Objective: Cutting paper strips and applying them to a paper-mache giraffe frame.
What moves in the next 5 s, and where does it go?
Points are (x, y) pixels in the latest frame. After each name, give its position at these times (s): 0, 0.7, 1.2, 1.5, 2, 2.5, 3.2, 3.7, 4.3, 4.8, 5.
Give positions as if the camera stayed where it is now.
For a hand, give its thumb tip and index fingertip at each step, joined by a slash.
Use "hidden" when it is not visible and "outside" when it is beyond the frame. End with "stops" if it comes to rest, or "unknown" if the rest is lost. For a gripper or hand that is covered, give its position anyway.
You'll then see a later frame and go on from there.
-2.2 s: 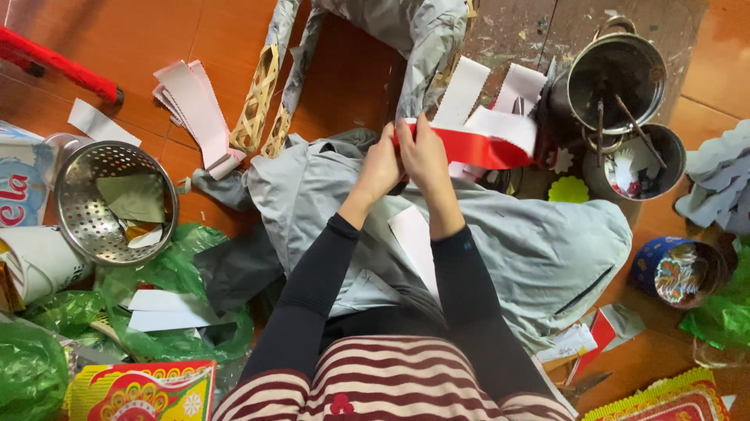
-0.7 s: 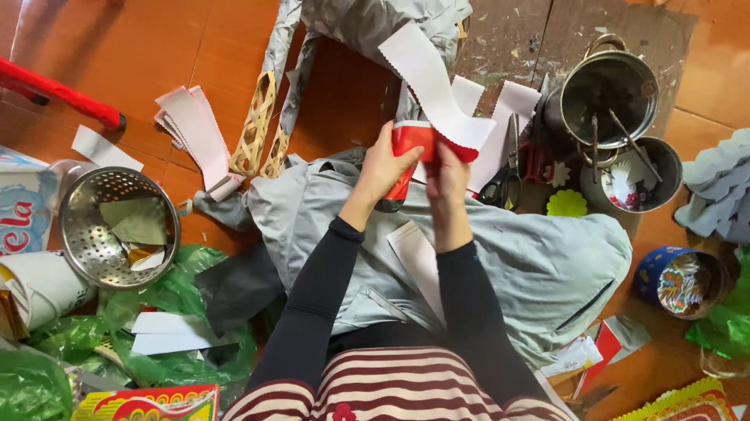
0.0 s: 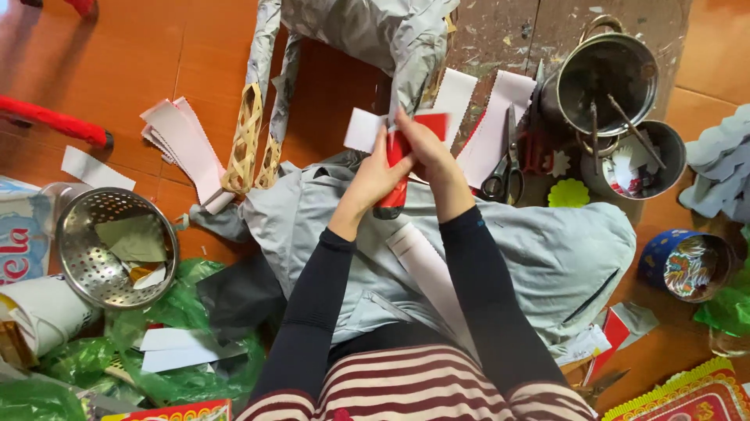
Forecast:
paper-covered bamboo giraffe frame: (357, 33) (360, 32) (360, 34) (359, 30) (370, 19) (376, 25) (373, 34) (367, 38) (359, 37) stops
red paper strip with white backing: (404, 129) (411, 49) (460, 126) (424, 126) (395, 71) (426, 84) (423, 107) (414, 124) (427, 129) (397, 124) (398, 126)
left hand: (411, 159)/(381, 124) (440, 94)/(452, 42) (416, 140)/(382, 100) (410, 137)/(380, 104) (425, 134)/(415, 83) (438, 105)/(440, 86) (424, 124)/(423, 121) (420, 137)/(393, 126) (414, 143)/(409, 138) (409, 144)/(412, 149) (417, 163)/(420, 161)
right hand: (402, 115)/(390, 133) (417, 146)/(435, 125) (420, 128)/(415, 131) (427, 125)/(412, 134) (425, 93)/(393, 87) (432, 103)/(425, 102) (391, 179)/(402, 150) (434, 130)/(423, 124) (457, 130)/(461, 136) (384, 107)/(410, 119) (394, 99)/(414, 114)

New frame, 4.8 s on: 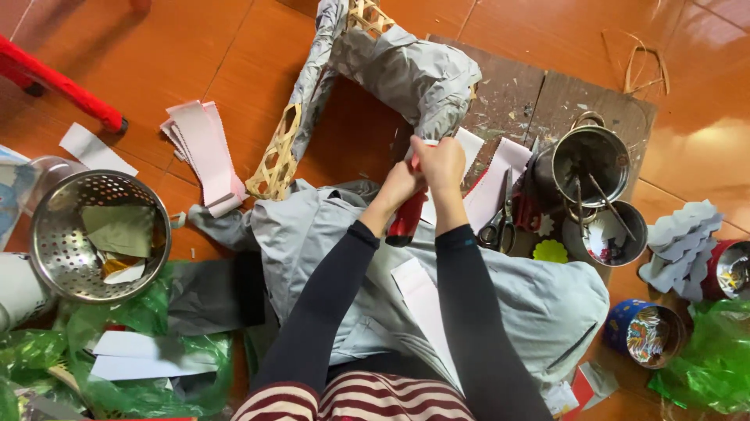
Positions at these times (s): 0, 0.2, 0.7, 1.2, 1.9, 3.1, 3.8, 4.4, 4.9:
red paper strip with white backing: (422, 154) (420, 157) (417, 150) (410, 148) (413, 149) (430, 151) (434, 138) stops
thin glue brush stick: (580, 210) (580, 210) (580, 210) (580, 210) (547, 186) hidden (567, 233) stops
left hand: (430, 173)/(430, 179) (436, 190)/(436, 191) (411, 126)/(416, 120) (405, 124)/(416, 125) (406, 124)/(421, 118) (390, 123)/(421, 120) (414, 120)/(422, 109) (439, 131)/(424, 100) (445, 136)/(459, 96)
right hand: (415, 137)/(433, 153) (423, 134)/(436, 150) (425, 136)/(422, 142) (521, 165)/(532, 160) (531, 214)/(521, 209) (459, 188)/(458, 170) (439, 196)/(449, 179) (399, 203)/(409, 179) (402, 204)/(414, 179)

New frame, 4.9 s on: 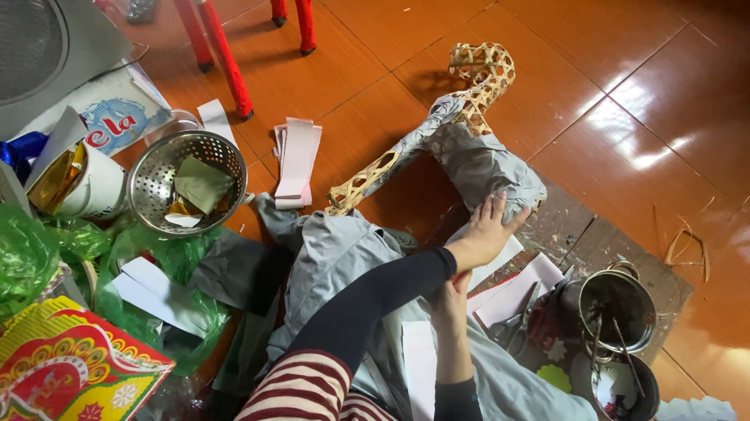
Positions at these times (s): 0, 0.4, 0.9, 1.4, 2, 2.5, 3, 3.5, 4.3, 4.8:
paper-covered bamboo giraffe frame: (480, 166) (479, 168) (479, 168) (474, 170) (475, 171) (480, 169) (552, 168) (547, 174) stops
red paper strip with white backing: (482, 230) (482, 228) (483, 238) (476, 245) (475, 232) (482, 226) (586, 217) (576, 227) stops
left hand: (501, 231)/(527, 204) (489, 219)/(489, 210) (491, 221)/(499, 207) (482, 226)/(502, 206) (389, 192)/(392, 172) (327, 175)/(333, 172) (433, 214)/(437, 204) (368, 210)/(365, 206) (361, 211)/(356, 214) (362, 210)/(356, 217)
right hand: (443, 268)/(461, 253) (442, 268)/(462, 252) (441, 271)/(463, 255) (431, 278)/(451, 261) (437, 282)/(447, 265) (445, 274)/(446, 262) (574, 295)/(592, 284) (548, 314)/(551, 306) (456, 326)/(461, 306) (451, 324)/(457, 305)

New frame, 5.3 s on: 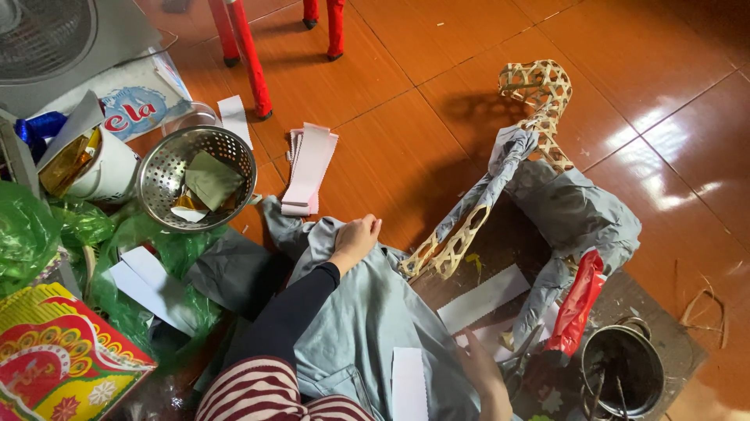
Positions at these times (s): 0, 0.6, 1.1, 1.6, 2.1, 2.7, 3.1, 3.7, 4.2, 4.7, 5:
paper-covered bamboo giraffe frame: (567, 210) (567, 210) (567, 210) (567, 210) (567, 210) (623, 228) (623, 226) (596, 219) stops
red paper strip with white backing: (592, 267) (592, 267) (592, 267) (592, 267) (592, 267) (648, 289) (652, 286) (626, 272) (633, 269) stops
left hand: (380, 220)/(373, 227) (379, 220)/(373, 226) (380, 223)/(374, 229) (385, 225)/(378, 230) (378, 223)/(380, 223) (482, 260)/(479, 242) (477, 267)/(483, 252) (460, 291)/(467, 290) (452, 310)/(448, 327) (444, 328)/(447, 341) (430, 368)/(449, 336)
right hand: (457, 347)/(465, 327) (456, 348)/(458, 332) (457, 351)/(460, 334) (460, 348)/(466, 330) outside (603, 376)/(620, 382) (597, 375)/(636, 381) (589, 380)/(633, 391) (480, 296)/(471, 286) (473, 269)/(466, 262) (499, 302)/(498, 292)

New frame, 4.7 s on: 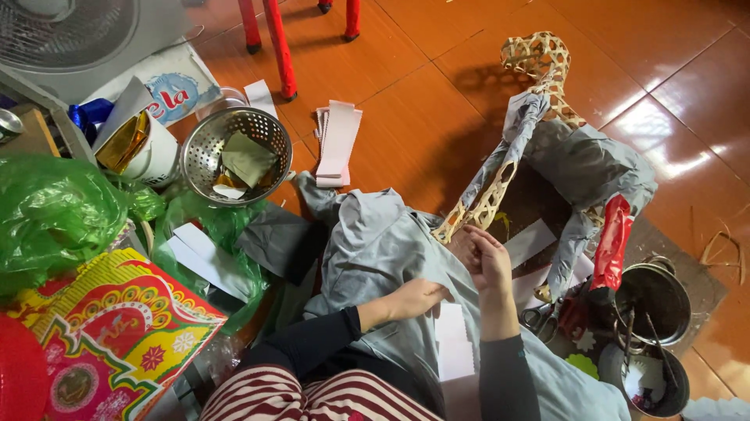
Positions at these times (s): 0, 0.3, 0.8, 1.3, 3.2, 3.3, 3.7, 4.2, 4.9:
left hand: (448, 292)/(452, 304) (437, 329)/(454, 300) (433, 354)/(441, 353) (435, 244)/(436, 235) (471, 282)/(472, 281) (471, 287)/(472, 285) (475, 296)/(476, 293) (413, 254)/(413, 254) (268, 214)/(251, 200)
right hand: (474, 233)/(467, 227) (501, 262)/(499, 253) unknown

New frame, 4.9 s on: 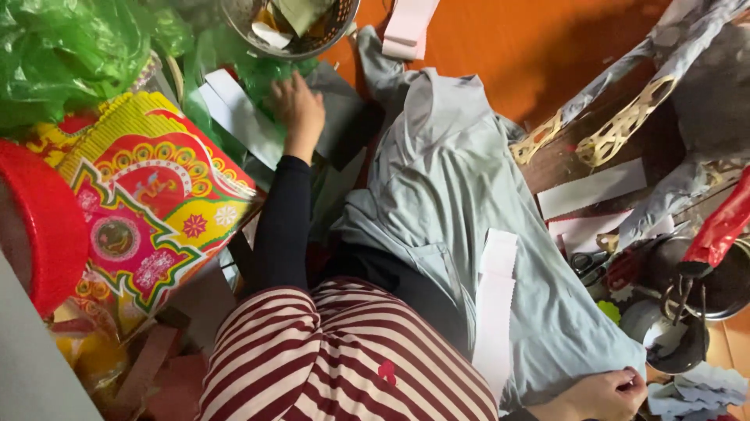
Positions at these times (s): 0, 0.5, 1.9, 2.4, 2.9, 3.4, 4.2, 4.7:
paper-covered bamboo giraffe frame: (717, 105) (717, 105) outside outside (678, 107) (683, 121) stops
red paper strip with white backing: (741, 194) (741, 194) outside (668, 18) (536, 157) (541, 167) stops
dark gray paper sheet: (336, 115) (479, 167) (626, 367) (638, 367) (632, 364) (540, 307) (525, 273) (534, 273)
left hand: (319, 94)/(302, 72) (472, 210)/(489, 202) (643, 287)/(646, 240) (728, 103)/outside (539, 209)/(557, 216) (519, 262)/(527, 263) (507, 251)/(513, 233) (517, 239)/(518, 241)
right hand: (628, 379)/(630, 372) (530, 276)/(507, 260) (634, 386)/(640, 368) (633, 385)/(647, 366) (619, 374)/(630, 359) (540, 321)/(539, 314) (534, 303)/(539, 287) (556, 301)/(552, 295)

